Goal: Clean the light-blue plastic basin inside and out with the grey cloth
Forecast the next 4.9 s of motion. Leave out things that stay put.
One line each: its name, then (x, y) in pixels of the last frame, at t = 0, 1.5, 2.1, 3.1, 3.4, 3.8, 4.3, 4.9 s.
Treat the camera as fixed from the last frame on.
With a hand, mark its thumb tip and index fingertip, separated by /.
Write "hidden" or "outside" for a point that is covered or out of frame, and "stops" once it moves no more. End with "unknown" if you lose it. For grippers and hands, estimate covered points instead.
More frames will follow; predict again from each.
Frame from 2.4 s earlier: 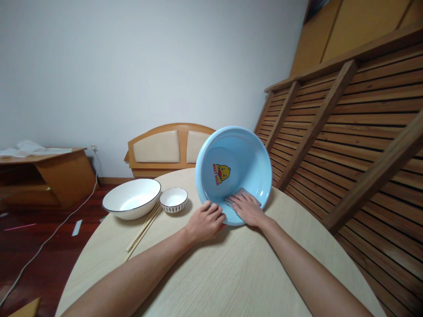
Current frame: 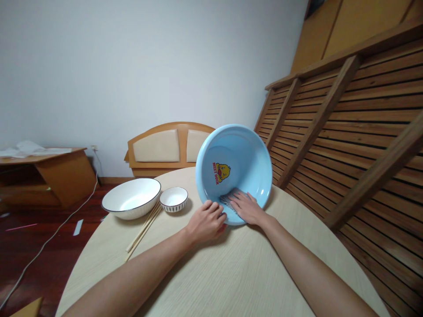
grey cloth: (233, 196) (230, 204) (230, 207) (225, 205) (231, 199) (225, 205) stops
left hand: (226, 223)/(222, 218) (213, 213)/(215, 205) (219, 216)/(226, 204) (217, 214)/(217, 208) (218, 218)/(216, 212) (219, 219)/(217, 214) (223, 219)/(213, 214) (216, 211)/(211, 214)
right hand: (230, 202)/(227, 198) (227, 219)/(223, 200) (227, 217)/(221, 199) (227, 209)/(220, 201) (231, 206)/(224, 199) (224, 208)/(217, 201) (222, 208)/(219, 200) (220, 206)/(214, 200)

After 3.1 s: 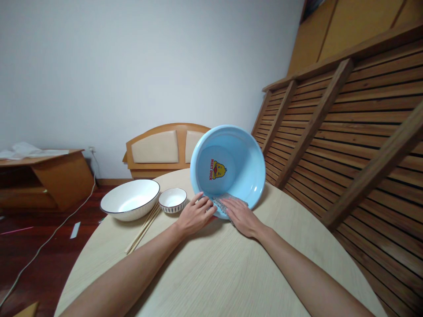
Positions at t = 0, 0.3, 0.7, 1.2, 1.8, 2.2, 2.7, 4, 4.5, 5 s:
grey cloth: (224, 205) (229, 200) (224, 205) (226, 201) (223, 202) (230, 195) (227, 197) (232, 198) (222, 206) (226, 204)
left hand: (216, 214)/(215, 209) (217, 218)/(215, 212) (218, 219)/(216, 214) (221, 219)/(212, 215) (215, 212)/(210, 214) (216, 212)/(210, 216) (216, 212)/(210, 216) (212, 199)/(204, 210) stops
right hand: (226, 209)/(218, 201) (229, 207)/(223, 200) (222, 209)/(215, 202) (221, 208)/(217, 201) (219, 206)/(213, 201) (222, 203)/(220, 199) (219, 205)/(214, 200) (221, 204)/(222, 206) (214, 205)/(205, 204) (218, 207)/(213, 209)

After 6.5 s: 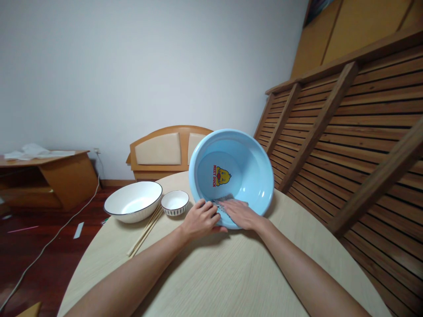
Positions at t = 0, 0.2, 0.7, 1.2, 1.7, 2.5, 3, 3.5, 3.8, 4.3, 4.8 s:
light-blue plastic basin: (231, 178) (233, 179) (228, 177) (224, 175) stops
grey cloth: (226, 207) (234, 201) (234, 201) (225, 208) (234, 208) (236, 210) (235, 210) (235, 211) (240, 208) (237, 210) (248, 204)
left hand: (229, 230)/(215, 219) (229, 230)/(215, 220) (228, 227)/(213, 217) (225, 223)/(212, 214) (226, 226)/(211, 216) (222, 223)/(212, 214) stops
right hand: (224, 207)/(217, 204) (229, 207)/(225, 202) (228, 207)/(222, 205) (222, 209)/(215, 203) (234, 225)/(226, 210) (240, 225)/(229, 215) (239, 223)/(225, 212) (238, 224)/(223, 215) (245, 222)/(231, 213) (240, 223)/(226, 214) (251, 218)/(237, 211)

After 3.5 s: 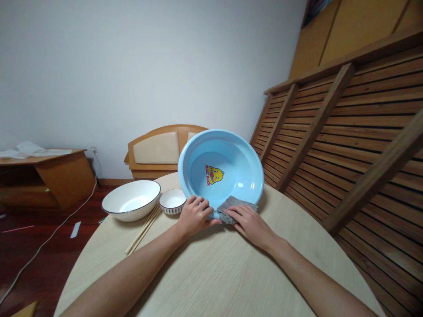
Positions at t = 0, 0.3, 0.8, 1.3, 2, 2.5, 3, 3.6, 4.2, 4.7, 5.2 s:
light-blue plastic basin: (221, 174) (221, 174) (222, 174) (222, 174) (225, 174) (223, 175) (223, 175) (225, 175) (228, 176) stops
grey cloth: (233, 209) (238, 206) (235, 208) (246, 202) (237, 208) (243, 205) (246, 202) (243, 204) (222, 207) (236, 199) (226, 200)
left hand: (220, 218)/(210, 212) (221, 219)/(211, 211) (220, 218)/(210, 212) (220, 219)/(211, 211) (222, 218)/(221, 212) (222, 219)/(218, 213) (223, 219)/(218, 214) (222, 221)/(218, 216) (224, 225)/(219, 219) stops
right hand: (236, 222)/(221, 212) (243, 219)/(229, 211) (238, 221)/(224, 212) (249, 216)/(235, 209) (242, 222)/(227, 213) (247, 220)/(231, 211) (240, 216)/(232, 207) (235, 215)/(228, 205) (217, 205)/(208, 201) (220, 202)/(216, 200) (220, 203)/(216, 201)

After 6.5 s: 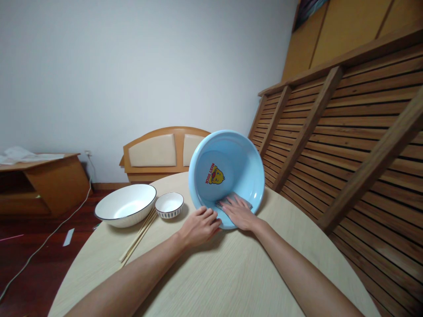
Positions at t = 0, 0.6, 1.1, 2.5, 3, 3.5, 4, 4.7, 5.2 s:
grey cloth: (233, 201) (231, 201) (222, 211) (230, 202) (221, 208) (217, 210) (230, 202) (217, 207) (229, 203)
right hand: (222, 208)/(219, 203) (222, 208)/(220, 202) (219, 209)/(213, 204) (219, 209)/(217, 202) (216, 210)/(210, 204) (215, 211)/(208, 205) (221, 208)/(217, 202) (213, 210)/(207, 204) (220, 209)/(216, 203)

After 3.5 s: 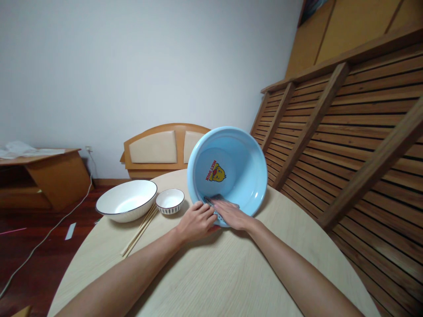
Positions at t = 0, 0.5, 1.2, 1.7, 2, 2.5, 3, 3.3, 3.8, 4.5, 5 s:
light-blue plastic basin: (227, 176) (228, 176) (228, 175) (228, 176) (224, 174) (224, 173) (225, 174) (226, 174) (225, 174) (222, 173) (216, 171)
grey cloth: (218, 207) (231, 199) (218, 203) (230, 200) (225, 202) (220, 208) (224, 214) (233, 211) (232, 219) (235, 215) (229, 209)
left hand: (221, 224)/(213, 219) (220, 224)/(212, 219) (219, 225)/(212, 219) (219, 224)/(211, 219) (217, 222)/(210, 216) (217, 222)/(210, 215) (217, 221)/(210, 214) (217, 222)/(209, 215) (216, 221)/(209, 216) (215, 217)/(211, 211) (211, 209)/(207, 203)
right hand: (215, 208)/(208, 202) (221, 205)/(218, 199) (214, 206)/(208, 201) (220, 206)/(216, 200) (218, 207)/(215, 200) (218, 212)/(211, 203) (222, 217)/(214, 210) (233, 216)/(225, 215) (226, 225)/(221, 219) (235, 218)/(224, 209) (227, 217)/(219, 207)

